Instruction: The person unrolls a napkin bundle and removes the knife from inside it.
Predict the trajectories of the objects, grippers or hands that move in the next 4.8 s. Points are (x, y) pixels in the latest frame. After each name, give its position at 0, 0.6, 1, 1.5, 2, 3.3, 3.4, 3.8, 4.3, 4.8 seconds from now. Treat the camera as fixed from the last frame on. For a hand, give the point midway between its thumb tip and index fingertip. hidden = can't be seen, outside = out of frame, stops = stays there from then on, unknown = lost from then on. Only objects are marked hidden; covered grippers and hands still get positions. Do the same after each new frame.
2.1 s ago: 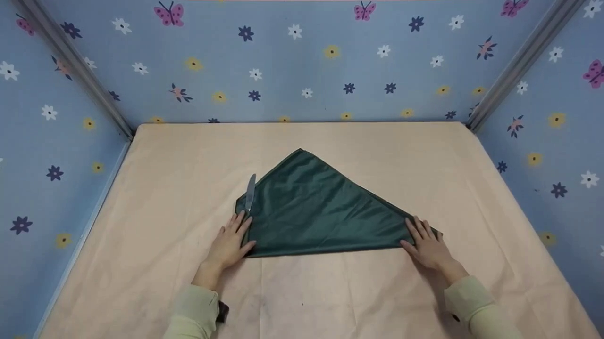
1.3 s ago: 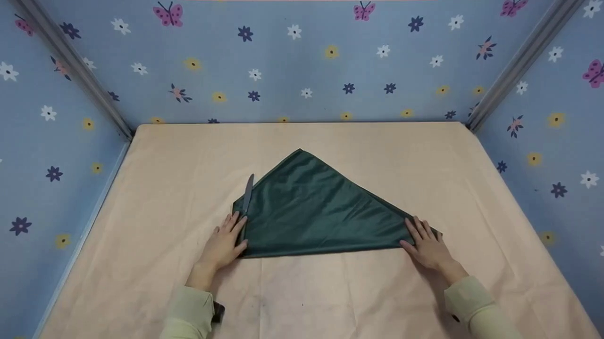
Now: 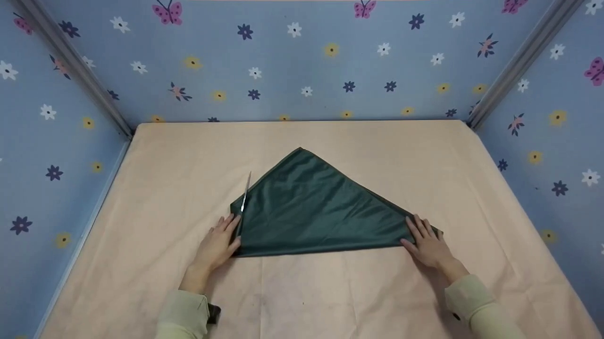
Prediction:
left hand: (233, 222) (230, 223) (228, 224) (230, 223) (239, 226) (229, 224) (228, 224) (226, 223) (223, 223) (220, 223)

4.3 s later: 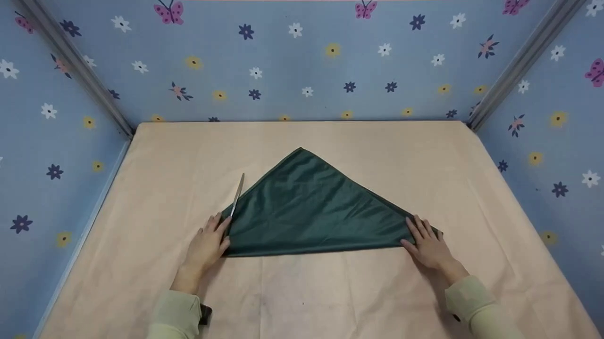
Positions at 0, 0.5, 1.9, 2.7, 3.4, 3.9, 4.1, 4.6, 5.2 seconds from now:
silver table knife: (233, 209) (232, 209) (227, 211) (227, 211) (227, 211) (226, 210) (225, 211) stops
left hand: (223, 223) (220, 223) (211, 224) (220, 226) (219, 225) (217, 225) (216, 225) (213, 223) (207, 223)

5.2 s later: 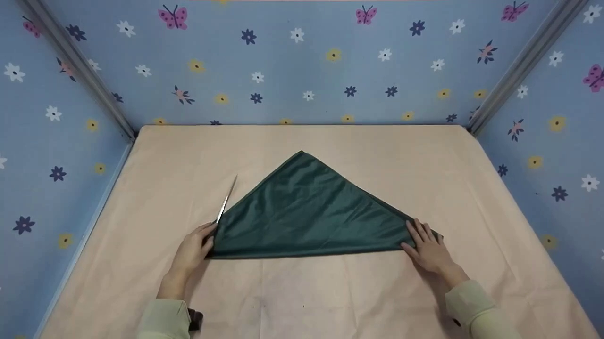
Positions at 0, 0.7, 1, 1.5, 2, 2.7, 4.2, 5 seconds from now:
left hand: (209, 226) (202, 228) (205, 228) (206, 232) (198, 233) (196, 236) (182, 232) (175, 226)

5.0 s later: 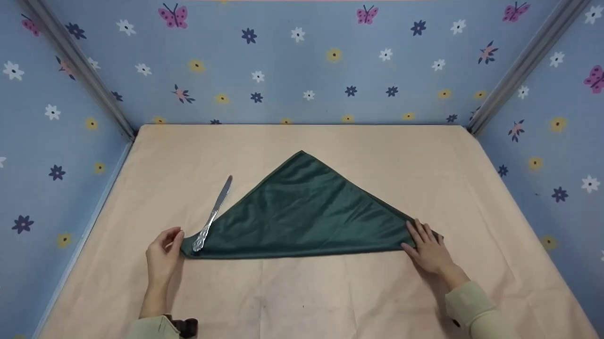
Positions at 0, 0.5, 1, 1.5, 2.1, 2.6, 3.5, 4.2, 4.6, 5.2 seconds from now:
left hand: (175, 226) (176, 224) (178, 236) (182, 244) (182, 245) (181, 229) (190, 212) (200, 209) (203, 212) (204, 215)

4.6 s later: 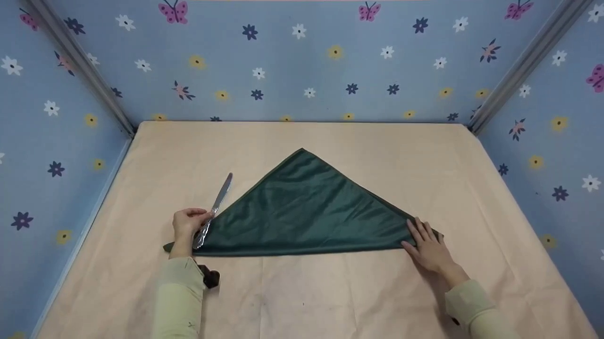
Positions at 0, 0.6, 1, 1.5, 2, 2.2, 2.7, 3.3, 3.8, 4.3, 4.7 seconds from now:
silver table knife: (214, 210) (214, 210) (214, 210) (216, 210) (215, 210) (215, 210) (215, 208) (219, 197) (221, 191) (222, 186) (225, 181)
left hand: (203, 210) (204, 212) (205, 212) (206, 213) (206, 214) (206, 214) (206, 212) (209, 201) (213, 193) (214, 188) (218, 183)

